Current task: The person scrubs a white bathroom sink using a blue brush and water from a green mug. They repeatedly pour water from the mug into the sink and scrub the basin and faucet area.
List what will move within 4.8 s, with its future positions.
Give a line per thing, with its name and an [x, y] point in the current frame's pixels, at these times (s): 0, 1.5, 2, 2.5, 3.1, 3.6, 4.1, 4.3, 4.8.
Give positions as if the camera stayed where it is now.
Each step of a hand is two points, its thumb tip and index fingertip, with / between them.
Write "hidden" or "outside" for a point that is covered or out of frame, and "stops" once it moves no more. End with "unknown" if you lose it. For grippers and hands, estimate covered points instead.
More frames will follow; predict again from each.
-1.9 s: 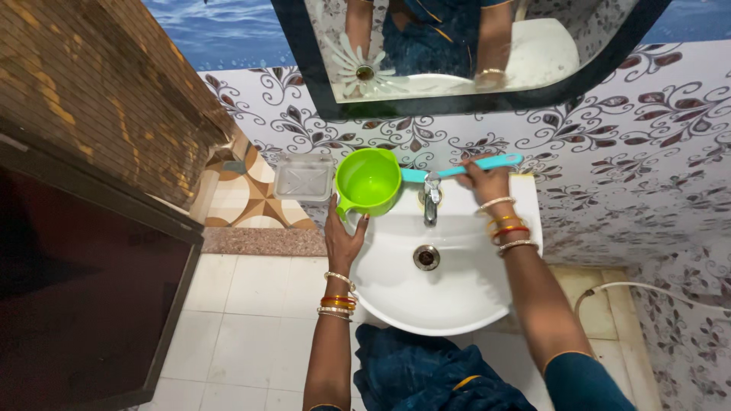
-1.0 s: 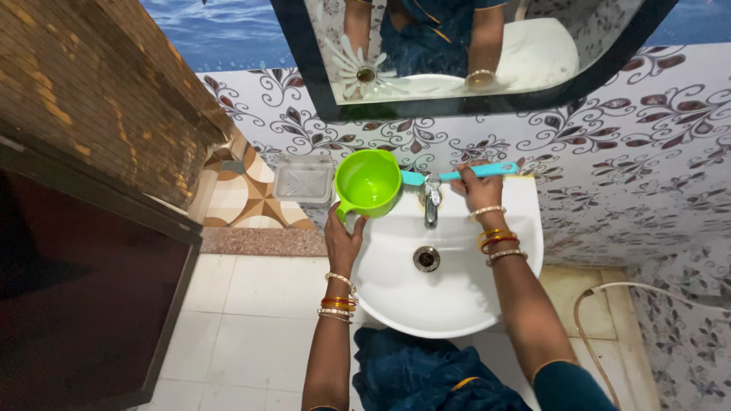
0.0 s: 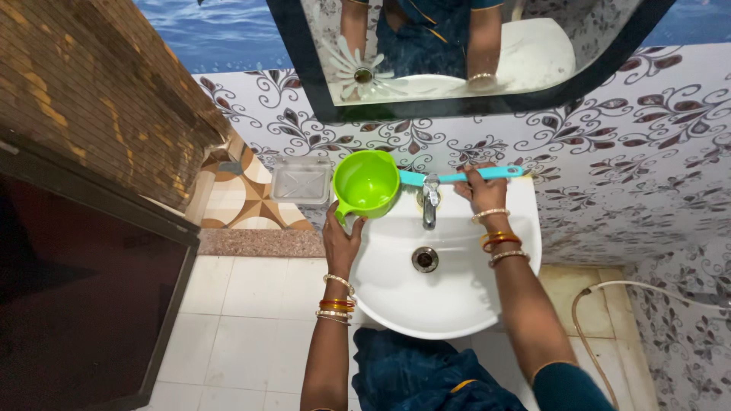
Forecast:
blue scrub brush: [461, 176] [456, 176] [467, 175] [478, 176] [502, 178] [523, 182] [527, 185] [481, 182] [487, 186]
right hand: [470, 171]/[475, 170] [462, 171]/[463, 170] [478, 170]/[485, 168] [489, 172]/[490, 172] [505, 173]/[506, 175] [533, 177]/[531, 178] [538, 177]/[534, 178] [492, 176]/[494, 176] [498, 179]/[500, 182]

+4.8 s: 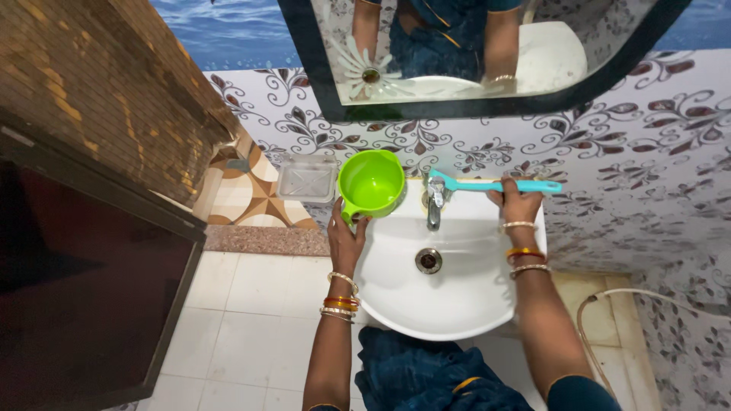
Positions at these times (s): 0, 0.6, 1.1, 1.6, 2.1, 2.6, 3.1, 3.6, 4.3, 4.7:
blue scrub brush: [495, 186] [495, 223] [462, 229] [470, 246] [469, 241] [486, 298] [446, 310] [472, 277] [424, 290] [423, 285]
right hand: [506, 179]/[507, 182] [507, 227]/[499, 220] [465, 237]/[467, 236] [475, 255]/[473, 249] [469, 249]/[473, 241] [490, 297]/[500, 296] [464, 330]/[464, 314] [476, 299]/[477, 285] [425, 303]/[432, 300] [424, 304]/[428, 302]

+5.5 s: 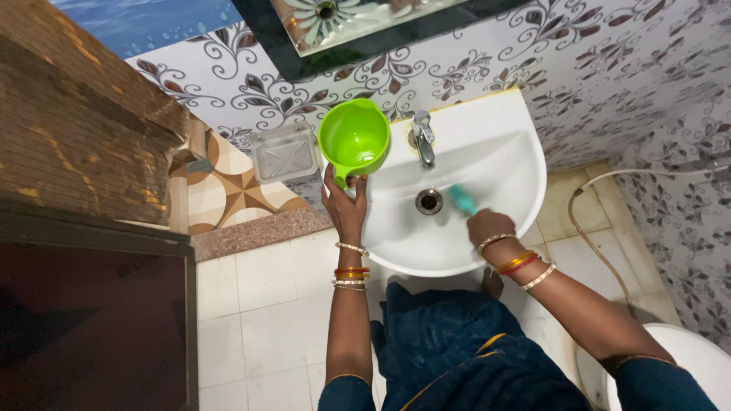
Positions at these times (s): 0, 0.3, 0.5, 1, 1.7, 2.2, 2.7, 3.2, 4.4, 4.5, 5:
blue scrub brush: [473, 211] [417, 227] [493, 200] [479, 191] [427, 217] [408, 210] [414, 224] [426, 239] [460, 224] [424, 235] [432, 213]
left hand: [364, 178]/[332, 163] [365, 175]/[332, 161] [365, 176]/[330, 162] [367, 177]/[331, 163] [365, 176]/[329, 161] [365, 176]/[331, 161] [366, 176]/[331, 161] [365, 176]/[330, 163] [369, 177]/[322, 163] [370, 177]/[322, 165] [416, 209]/[411, 210]
right hand: [469, 232]/[467, 232] [433, 237]/[431, 230] [505, 201]/[496, 200] [490, 193]/[477, 192] [451, 224]/[436, 212] [433, 222]/[422, 208] [434, 236]/[421, 222] [453, 249]/[436, 241] [475, 240]/[470, 230] [444, 248]/[426, 231] [442, 235]/[440, 218]

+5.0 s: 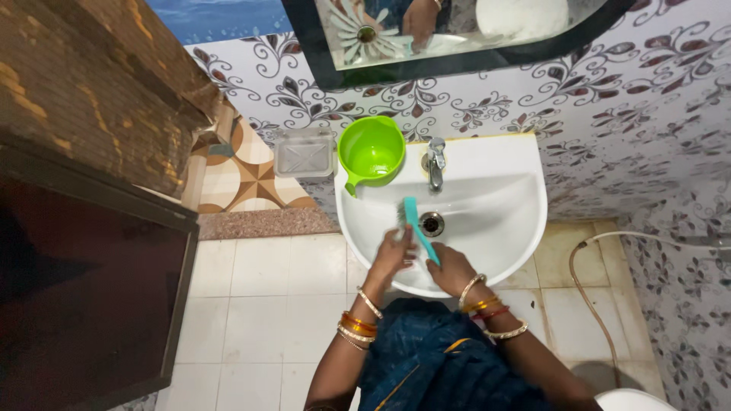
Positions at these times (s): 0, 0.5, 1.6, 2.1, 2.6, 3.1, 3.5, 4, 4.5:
green plastic mug: [371, 151] [371, 151] [544, 229] [554, 251] [546, 215] [530, 204] [521, 195] [500, 200] [528, 199]
blue scrub brush: [424, 239] [389, 237] [456, 249] [450, 229] [457, 221] [486, 219] [476, 222] [437, 224] [410, 240]
left hand: [409, 231]/[404, 232] [397, 242]/[384, 239] [442, 256]/[449, 248] [441, 237]/[446, 231] [442, 233]/[454, 217] [470, 237]/[479, 220] [458, 240]/[471, 222] [430, 235]/[431, 231] [406, 262]/[408, 255]
right hand: [429, 261]/[430, 245] [403, 216]/[403, 180] [558, 270]/[575, 252] [568, 278]/[592, 247] [560, 244]/[572, 217] [540, 235]/[557, 207] [528, 227]/[546, 198] [497, 221]/[510, 202] [534, 232]/[552, 207]

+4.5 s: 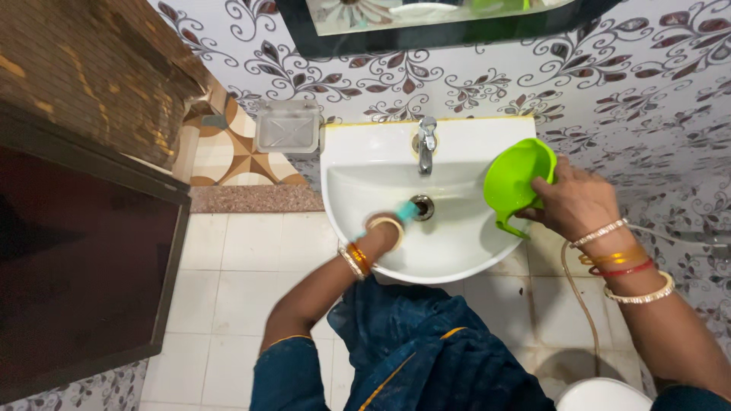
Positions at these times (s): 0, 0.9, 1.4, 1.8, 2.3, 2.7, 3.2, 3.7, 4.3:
green plastic mug: [520, 183] [377, 127] [347, 122] stops
blue scrub brush: [399, 218] [407, 222] [372, 224] [393, 212] [419, 206] [444, 207] [420, 217] [375, 213] [415, 217]
left hand: [393, 239]/[396, 233] [407, 238]/[405, 234] [400, 225]/[401, 219] [401, 220]/[402, 212] [427, 212]/[422, 209] [436, 216]/[451, 201] [422, 219]/[422, 211] [364, 217]/[363, 211] [415, 224]/[416, 219]
right hand: [521, 217]/[542, 192] [374, 162]/[394, 148] [348, 159]/[361, 139] [369, 169]/[386, 130] [531, 121]/[548, 132] [529, 121]/[540, 135] [525, 122]/[539, 134] stops

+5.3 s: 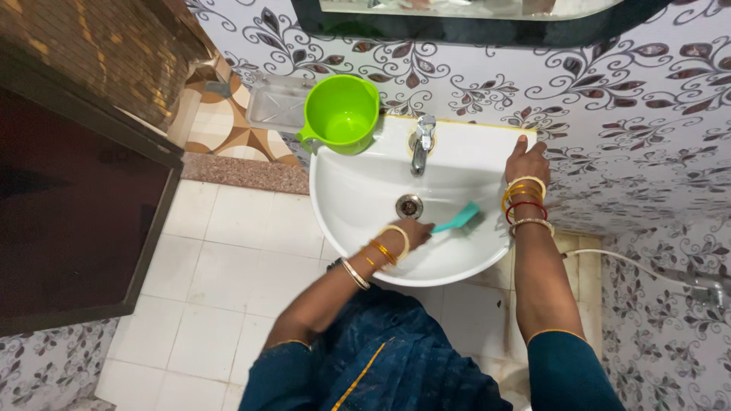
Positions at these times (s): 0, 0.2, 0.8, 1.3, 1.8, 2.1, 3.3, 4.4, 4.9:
blue scrub brush: [434, 229] [374, 205] [358, 201] [364, 208] [358, 209] [427, 257] [350, 230] [388, 240] [361, 224]
left hand: [425, 238]/[425, 232] [367, 212]/[365, 212] [356, 223]/[355, 221] [361, 230]/[361, 226] [353, 236]/[353, 231] [416, 265]/[409, 262] [345, 246]/[345, 238] [373, 258]/[375, 248] [353, 219]/[347, 205]

